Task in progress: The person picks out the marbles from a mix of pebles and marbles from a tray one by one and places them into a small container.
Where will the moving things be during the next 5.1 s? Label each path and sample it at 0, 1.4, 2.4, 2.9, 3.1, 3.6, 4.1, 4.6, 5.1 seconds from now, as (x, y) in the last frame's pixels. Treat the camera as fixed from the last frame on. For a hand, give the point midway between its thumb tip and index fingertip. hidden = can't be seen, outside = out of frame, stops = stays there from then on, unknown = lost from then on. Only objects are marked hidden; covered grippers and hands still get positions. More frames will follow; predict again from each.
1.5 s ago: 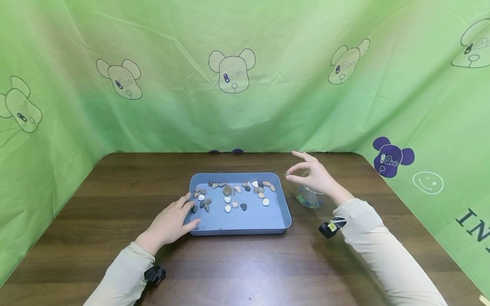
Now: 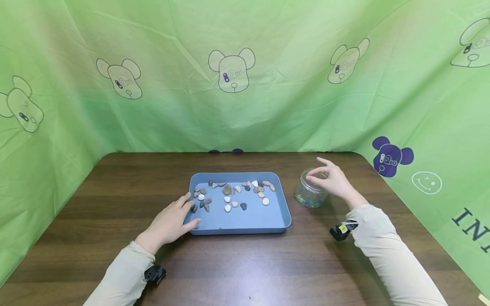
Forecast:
right hand: (321, 177) (318, 175) (292, 161) (275, 161) (270, 161) (257, 164) (247, 167) (240, 172) (231, 177)

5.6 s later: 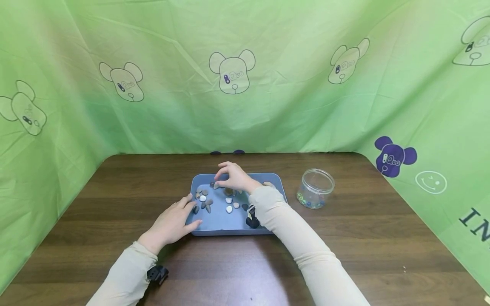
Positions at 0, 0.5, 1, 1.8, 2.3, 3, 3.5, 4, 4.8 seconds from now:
dark glass marble: (212, 184) (212, 184) (211, 185) (209, 188) (209, 186) (214, 182) (216, 180) (220, 178) (227, 174)

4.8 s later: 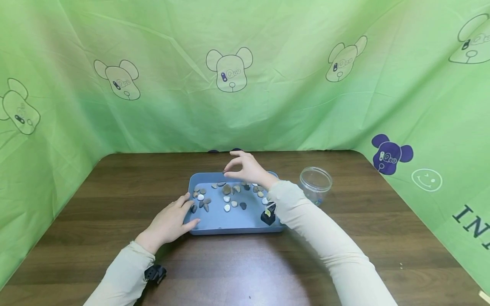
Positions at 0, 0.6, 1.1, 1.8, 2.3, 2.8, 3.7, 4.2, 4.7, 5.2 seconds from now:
dark glass marble: (224, 173) (232, 171) (240, 170) (249, 169) (255, 168) (259, 168) (276, 168) (282, 169) (289, 170) (296, 171)
right hand: (238, 174) (246, 172) (254, 171) (263, 170) (268, 170) (273, 169) (289, 169) (295, 170) (303, 171) (310, 172)

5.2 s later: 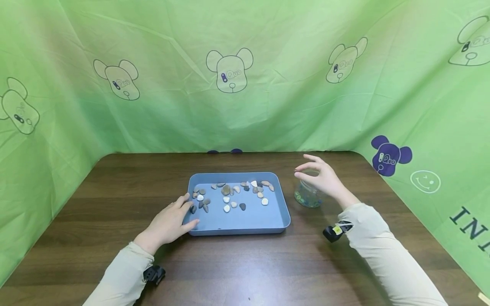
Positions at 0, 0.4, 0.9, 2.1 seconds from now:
dark glass marble: (296, 172) (300, 172) (305, 173) (305, 178)
right hand: (310, 173) (315, 173) (319, 175) (318, 180)

